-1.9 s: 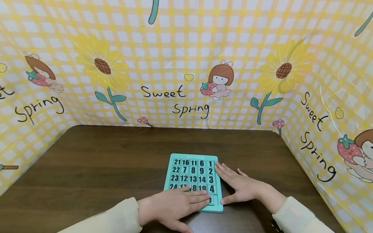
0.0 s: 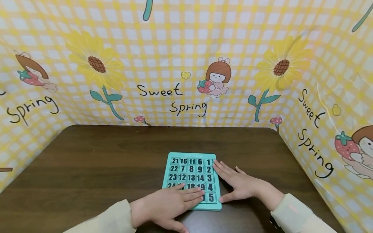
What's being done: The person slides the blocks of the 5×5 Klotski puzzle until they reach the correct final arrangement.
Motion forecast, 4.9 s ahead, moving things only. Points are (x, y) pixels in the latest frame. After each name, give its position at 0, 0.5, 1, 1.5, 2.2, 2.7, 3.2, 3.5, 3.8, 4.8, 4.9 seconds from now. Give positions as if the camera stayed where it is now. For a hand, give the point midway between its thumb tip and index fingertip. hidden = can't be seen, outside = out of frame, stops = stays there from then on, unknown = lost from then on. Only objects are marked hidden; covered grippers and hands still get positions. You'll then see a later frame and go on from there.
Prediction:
number 15 tile: hidden hidden (181, 197) (188, 197) (191, 197) stops
number 20 tile: hidden hidden hidden hidden hidden (171, 197) (179, 197) stops
number 24 tile: (171, 186) (171, 186) (171, 186) (171, 186) (171, 186) (171, 186) (171, 186) (171, 186) (171, 186) (170, 197) (170, 197)
left hand: (191, 212) (180, 208) (171, 211) (177, 211) (166, 208) (160, 210) (168, 210) (170, 206) (165, 197) (161, 209) (161, 209)

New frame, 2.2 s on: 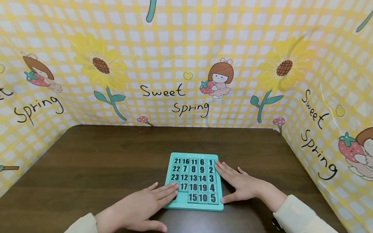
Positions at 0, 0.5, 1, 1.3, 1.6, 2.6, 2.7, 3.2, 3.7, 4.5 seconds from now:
number 20 tile: hidden (173, 197) (181, 197) stops
number 24 tile: (174, 186) (174, 186) (174, 186) (174, 186) (174, 186) (172, 197) stops
number 23 tile: (175, 177) (175, 177) (175, 177) (175, 177) (175, 177) (175, 177) (175, 177) (175, 177) (175, 177) (173, 187)
left hand: (168, 208) (162, 209) (170, 210) (172, 205) (167, 197) (164, 209) (163, 209) (166, 192) (168, 192) (166, 201)

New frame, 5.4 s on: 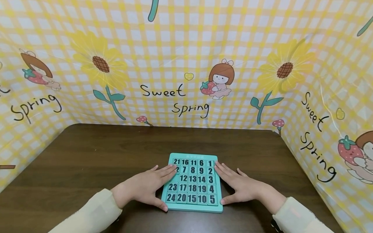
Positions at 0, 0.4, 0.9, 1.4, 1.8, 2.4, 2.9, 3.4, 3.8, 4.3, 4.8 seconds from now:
number 22 tile: (175, 170) (174, 176) (175, 178) (175, 178) (175, 178) (175, 178) (175, 178) (175, 178) (175, 178) hidden hidden
number 21 tile: (177, 162) (177, 162) (177, 162) (177, 162) (177, 162) (176, 170) hidden hidden hidden hidden hidden
number 16 tile: (185, 162) (185, 162) (185, 162) (185, 162) (185, 162) (185, 162) (185, 162) (185, 162) (181, 162) (177, 161) (177, 161)
left hand: (167, 187) (167, 191) (167, 190) (170, 179) (170, 181) (169, 188) (177, 181) (181, 178) unknown

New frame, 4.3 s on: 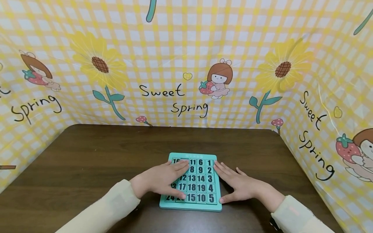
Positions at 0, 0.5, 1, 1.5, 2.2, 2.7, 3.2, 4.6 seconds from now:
number 11 tile: (192, 162) (189, 162) (185, 161) stops
number 6 tile: (200, 162) (200, 162) (200, 162) (200, 162) hidden hidden (192, 161) (192, 161)

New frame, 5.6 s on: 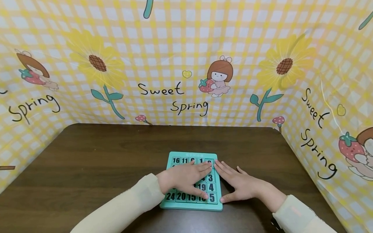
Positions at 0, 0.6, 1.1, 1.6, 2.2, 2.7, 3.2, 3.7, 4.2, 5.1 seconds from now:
number 4 tile: (211, 188) (211, 188) (211, 188) (211, 188) (211, 187) (210, 183) (210, 178) stops
number 5 tile: (212, 197) (212, 197) (212, 197) (212, 197) (212, 197) (212, 197) (212, 197) (212, 197) (211, 198) (211, 188)
number 3 tile: (210, 178) (210, 178) (211, 178) (210, 174) (210, 170) stops
left hand: (204, 180) (202, 187) (203, 193) unknown

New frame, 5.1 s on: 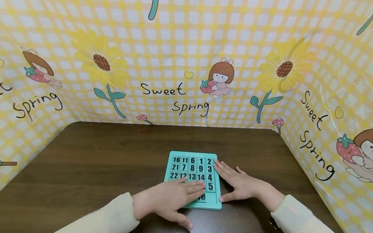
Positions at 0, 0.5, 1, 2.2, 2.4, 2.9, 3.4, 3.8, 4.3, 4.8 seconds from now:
number 10 tile: (201, 197) (202, 197) (211, 197) stops
number 15 tile: hidden hidden hidden (192, 196) (193, 197) (202, 197) stops
number 20 tile: hidden hidden hidden hidden hidden hidden hidden (181, 196) (185, 196) (192, 196)
left hand: (193, 205) (191, 212) (201, 212) (180, 212) (181, 212) (189, 212) (180, 208) (170, 210) (174, 211) (179, 211)

